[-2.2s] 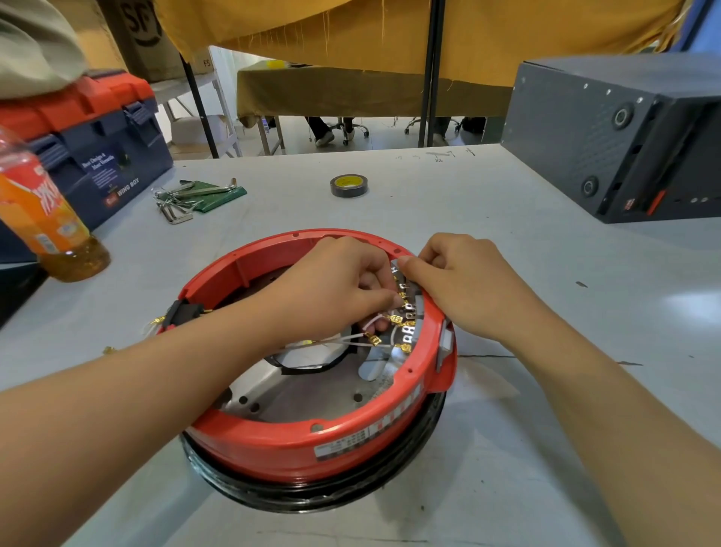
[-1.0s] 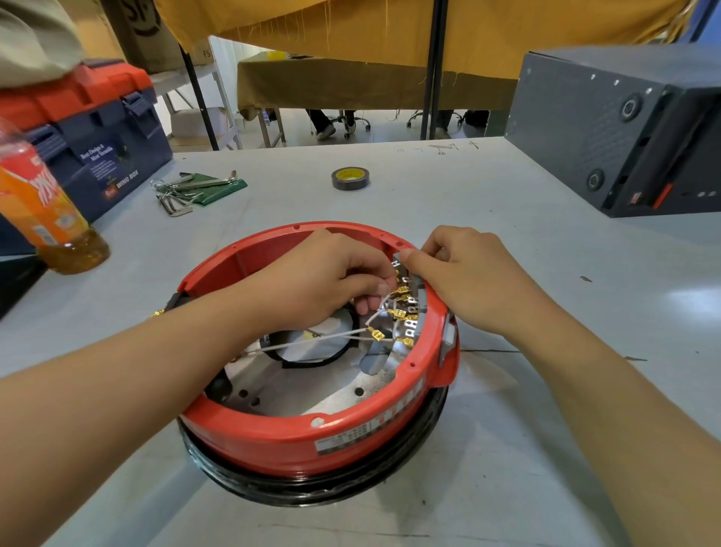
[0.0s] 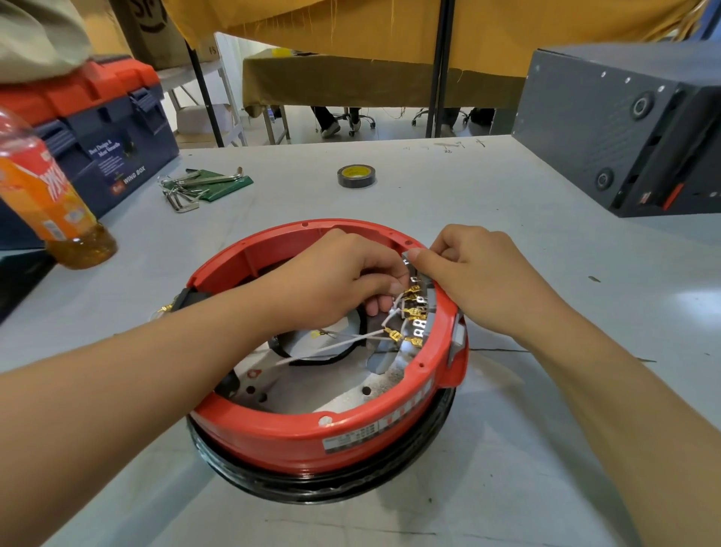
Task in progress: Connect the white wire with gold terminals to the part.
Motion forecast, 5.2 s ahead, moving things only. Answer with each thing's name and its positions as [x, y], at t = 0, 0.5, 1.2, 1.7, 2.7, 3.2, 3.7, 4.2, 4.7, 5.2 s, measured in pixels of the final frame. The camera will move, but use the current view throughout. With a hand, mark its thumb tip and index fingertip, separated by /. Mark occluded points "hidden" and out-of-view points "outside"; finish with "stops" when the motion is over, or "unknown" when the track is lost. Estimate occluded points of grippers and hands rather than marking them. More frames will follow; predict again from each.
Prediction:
white wire with gold terminals: [327, 348] [323, 343] [318, 338] [320, 353] [336, 358] [337, 357] [338, 359] [342, 359] [343, 359] [352, 372]
left hand: [401, 281]/[408, 299] [397, 280]/[407, 287] [412, 310]/[411, 314] [406, 304]/[401, 311] [399, 296]/[416, 305] [396, 299]/[410, 300] [396, 298]/[405, 300] [399, 300]/[408, 303] [400, 298]/[410, 297] [415, 320]/[413, 319]
right hand: [404, 238]/[427, 263] [403, 237]/[421, 262] [402, 249]/[408, 265] [401, 249]/[401, 264] [403, 249]/[400, 262] [405, 249]/[401, 268] [404, 248]/[400, 268] [402, 248]/[400, 262] [402, 259]/[396, 263] [399, 243]/[397, 248]

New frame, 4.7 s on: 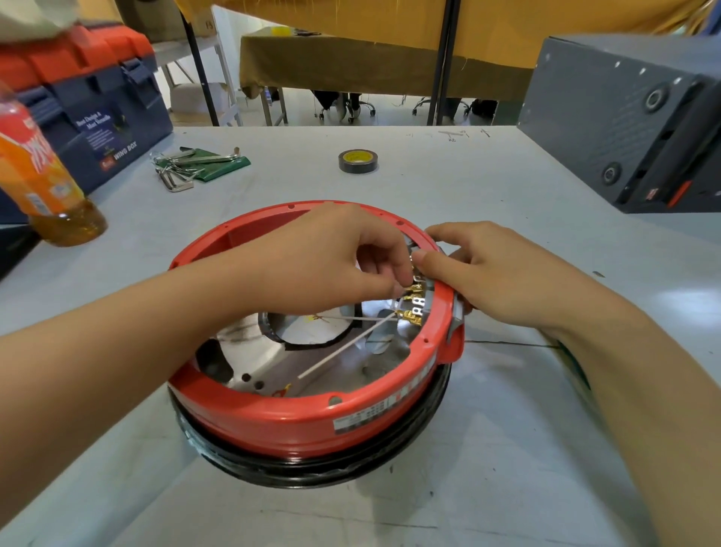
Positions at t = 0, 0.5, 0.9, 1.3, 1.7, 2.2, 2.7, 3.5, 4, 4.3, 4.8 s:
white wire with gold terminals: [345, 347] [350, 358] [351, 353] [362, 358] [375, 361] [383, 352] [382, 350] [381, 352] [387, 351] [391, 350] [402, 362]
left hand: [406, 286]/[416, 285] [420, 310]/[419, 309] [412, 307]/[413, 309] [408, 303]/[412, 309] [412, 300]/[412, 310] [406, 301]/[422, 299] [403, 299]/[410, 297] [406, 295]/[411, 299] [410, 293]/[412, 300] [410, 298]/[417, 295] [404, 285]/[417, 277]
right hand: [408, 246]/[401, 251] [406, 229]/[402, 235] [408, 238]/[401, 256] [407, 240]/[400, 259] [406, 241]/[400, 260] [406, 238]/[399, 258] [407, 238]/[400, 259] [407, 234]/[403, 262] [408, 236]/[408, 269] [406, 238]/[412, 252] [410, 231]/[414, 254]

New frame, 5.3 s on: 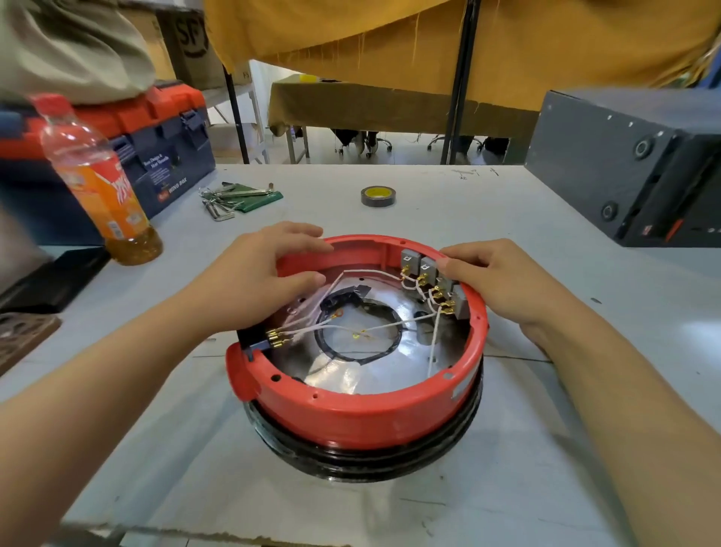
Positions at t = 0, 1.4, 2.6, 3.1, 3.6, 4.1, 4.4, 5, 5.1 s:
round red appliance housing: [362, 353] [374, 352] [367, 357] [356, 384] [351, 383] [345, 365] stops
white wire with gold terminals: hidden [191, 322] [263, 297] [337, 302] [365, 313] [373, 311] [376, 320] [383, 322] [383, 322]
left hand: [329, 274]/[343, 252] [207, 296]/[211, 291] [278, 255]/[281, 249] [356, 272]/[372, 270] [387, 280]/[392, 279] [393, 278]/[400, 277] [400, 282]/[405, 281] stops
right hand: [436, 257]/[423, 266] [425, 257]/[416, 252] [424, 255]/[407, 241] [409, 253]/[419, 265] [404, 255]/[414, 269] [415, 255]/[425, 271] stops

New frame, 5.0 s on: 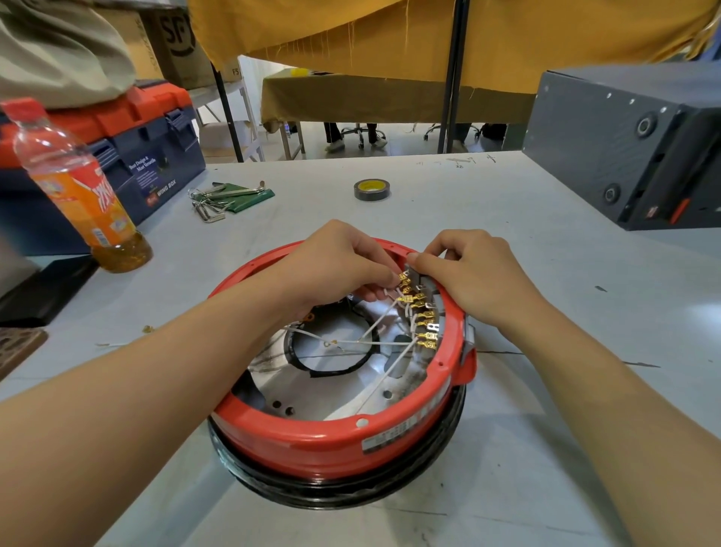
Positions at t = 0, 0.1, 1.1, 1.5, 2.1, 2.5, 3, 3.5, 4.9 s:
white wire with gold terminals: [377, 321] [377, 322] [389, 323] [388, 324] [386, 321] [397, 322] [388, 325] [386, 321] [378, 317]
left hand: [392, 281]/[399, 282] [392, 282]/[399, 282] [395, 281]/[402, 284] [396, 284]/[401, 284] [399, 278]/[404, 280] [394, 282]/[399, 288] [396, 280]/[401, 287] [400, 277]/[402, 285] [417, 299]/[414, 296]
right hand: [408, 248]/[417, 265] [408, 247]/[417, 265] [407, 247]/[419, 267] [407, 248]/[419, 266] [407, 247]/[418, 264] [408, 248]/[409, 258] [408, 248]/[405, 256] [409, 250]/[406, 257] [418, 256]/[442, 271]

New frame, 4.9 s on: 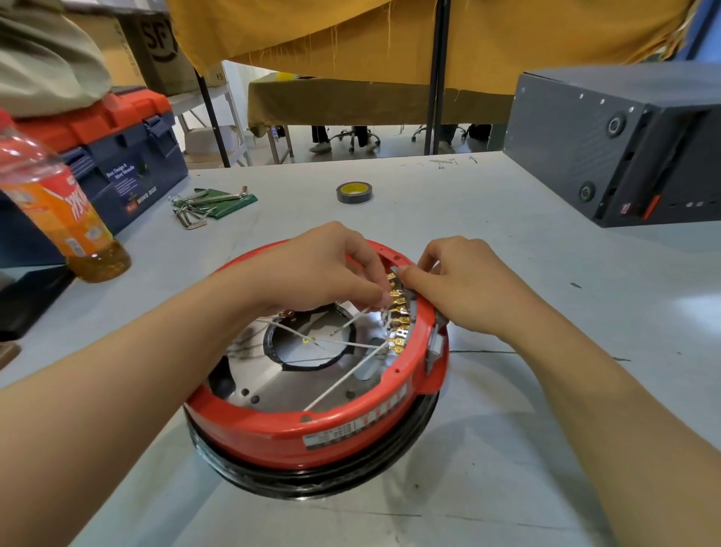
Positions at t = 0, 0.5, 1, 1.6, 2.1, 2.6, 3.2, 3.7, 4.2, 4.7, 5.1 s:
white wire with gold terminals: [354, 320] [351, 321] [353, 325] [353, 324] [355, 322] [360, 325] [364, 324] [364, 323] stops
left hand: [392, 301]/[389, 298] [390, 296]/[389, 293] [392, 293]/[388, 294] [391, 296]/[387, 296] [393, 292]/[388, 296] [387, 294]/[393, 294] [383, 288]/[396, 290] [382, 289]/[397, 288] [384, 288]/[399, 290] [385, 288]/[401, 290] [372, 287]/[386, 282]
right hand: [394, 258]/[419, 272] [391, 257]/[416, 272] [391, 257]/[414, 272] [391, 257]/[414, 272] [391, 257]/[414, 271] [390, 257]/[412, 271] [391, 256]/[413, 270] [391, 259]/[412, 273] [391, 258]/[411, 273] [390, 259]/[411, 275] [390, 257]/[397, 258]

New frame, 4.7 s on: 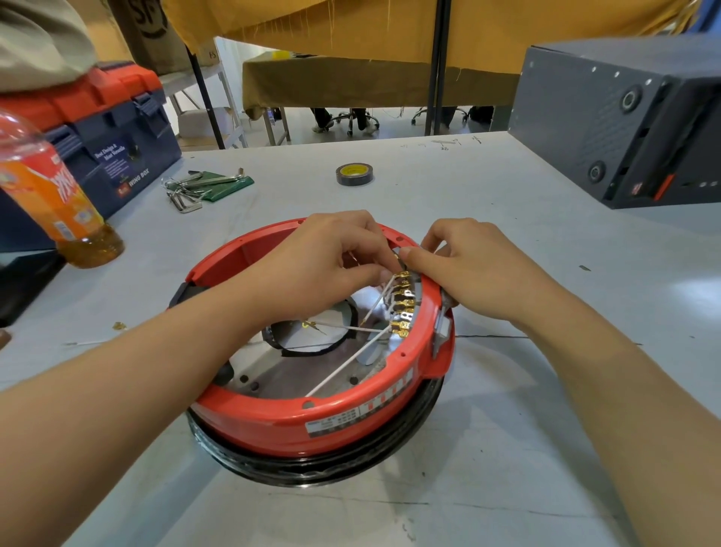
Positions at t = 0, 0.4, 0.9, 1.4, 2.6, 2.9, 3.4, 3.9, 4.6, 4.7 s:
round red appliance housing: [318, 351] [315, 349] [327, 333] [340, 323] [345, 321] [342, 321] [337, 324] [327, 327] stops
white wire with gold terminals: hidden hidden hidden [133, 313] [115, 275] [117, 264] [172, 246] [298, 244] [363, 258] [362, 259]
left hand: [390, 271]/[406, 273] [376, 270]/[391, 265] [305, 270]/[316, 260] [150, 321]/[162, 309] [169, 272]/[181, 262] [178, 265]/[186, 255] [223, 253]/[234, 244] [338, 253]/[344, 258] [401, 273]/[408, 272] [400, 281]/[408, 279]
right hand: [395, 241]/[416, 258] [394, 239]/[402, 240] [407, 238]/[408, 243] [408, 242]/[416, 252] [408, 242]/[416, 253] [408, 240]/[415, 250] [408, 240]/[413, 250] [406, 241]/[416, 248] stops

